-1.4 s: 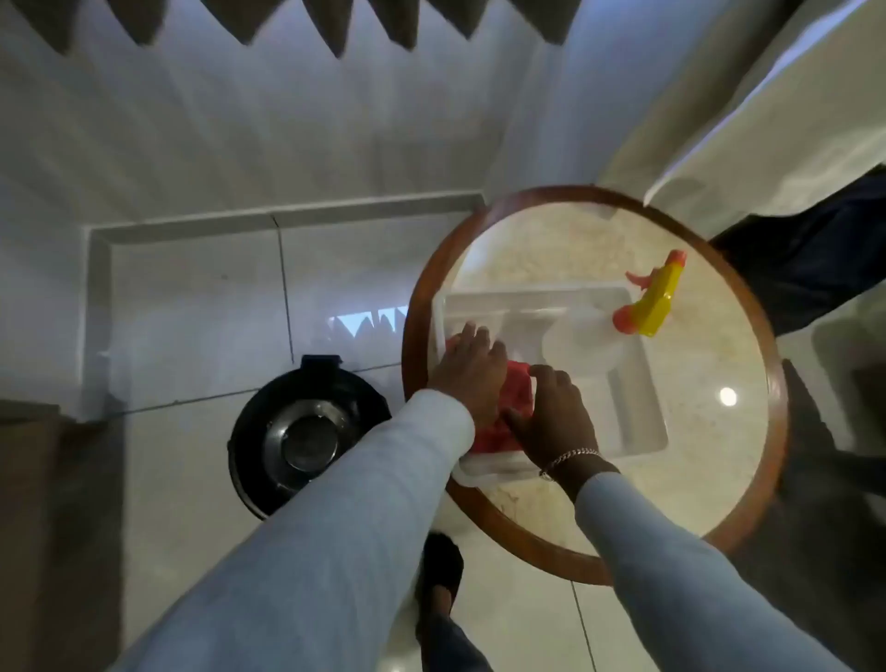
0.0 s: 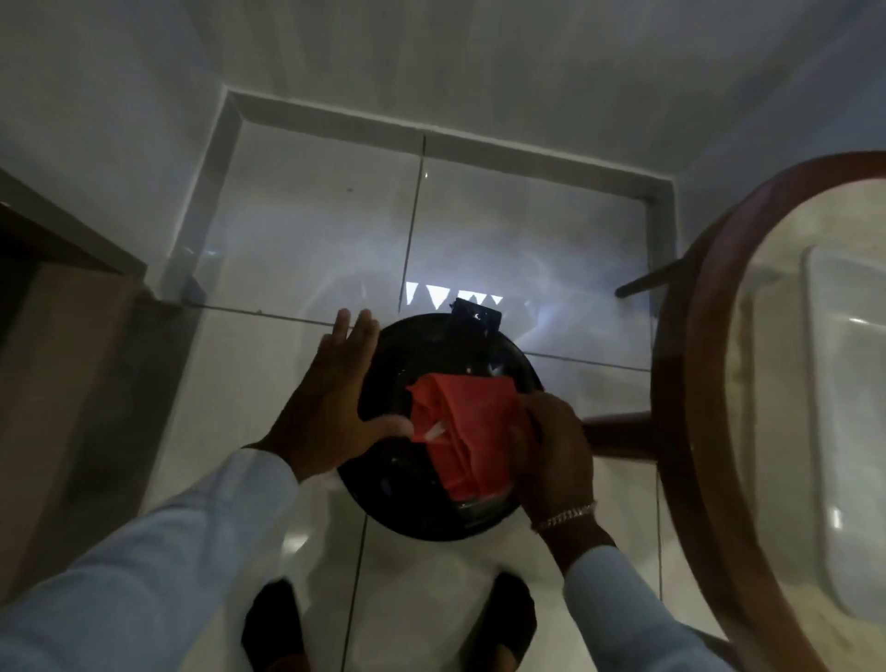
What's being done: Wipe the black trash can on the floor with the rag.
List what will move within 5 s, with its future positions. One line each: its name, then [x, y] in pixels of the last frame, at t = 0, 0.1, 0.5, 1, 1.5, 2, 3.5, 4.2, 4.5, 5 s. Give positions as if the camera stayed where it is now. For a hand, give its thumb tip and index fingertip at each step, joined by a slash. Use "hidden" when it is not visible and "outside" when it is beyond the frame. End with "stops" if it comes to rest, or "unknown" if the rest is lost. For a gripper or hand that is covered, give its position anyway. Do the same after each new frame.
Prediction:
red rag: [468, 432] [465, 430] [481, 413] [492, 399] [487, 344] [481, 392] [399, 412] [369, 395] [422, 376] [423, 410]
left hand: [422, 424]/[375, 313] [414, 471]/[391, 334] [406, 489]/[414, 357] [411, 484]/[416, 357] [413, 482]/[416, 354] [416, 482]/[414, 352] [428, 427]/[416, 375] [392, 404]/[363, 358] [443, 422]/[457, 360] [439, 455]/[458, 403]
right hand: [509, 419]/[512, 409] [484, 414]/[497, 388] [451, 425]/[476, 378] [465, 395]/[494, 358] [471, 346]/[483, 320] [467, 407]/[486, 363] [493, 397]/[500, 364] stops

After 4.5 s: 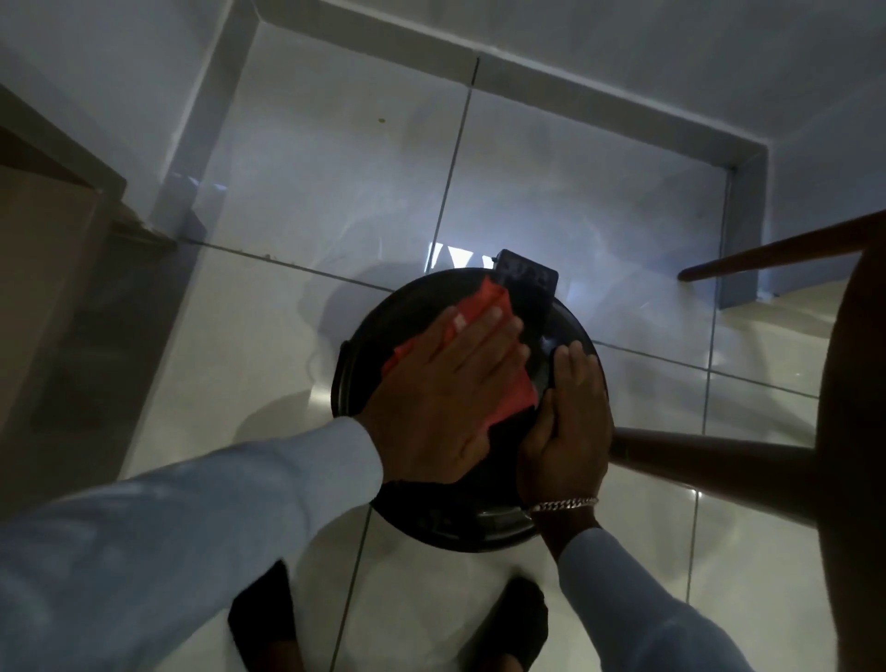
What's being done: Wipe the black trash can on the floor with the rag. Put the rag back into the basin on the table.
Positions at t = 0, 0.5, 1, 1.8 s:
red rag: [468, 360] [468, 405] [452, 431] outside
left hand: [491, 422]/[515, 346] [485, 467]/[512, 401] [477, 455]/[441, 383] unknown

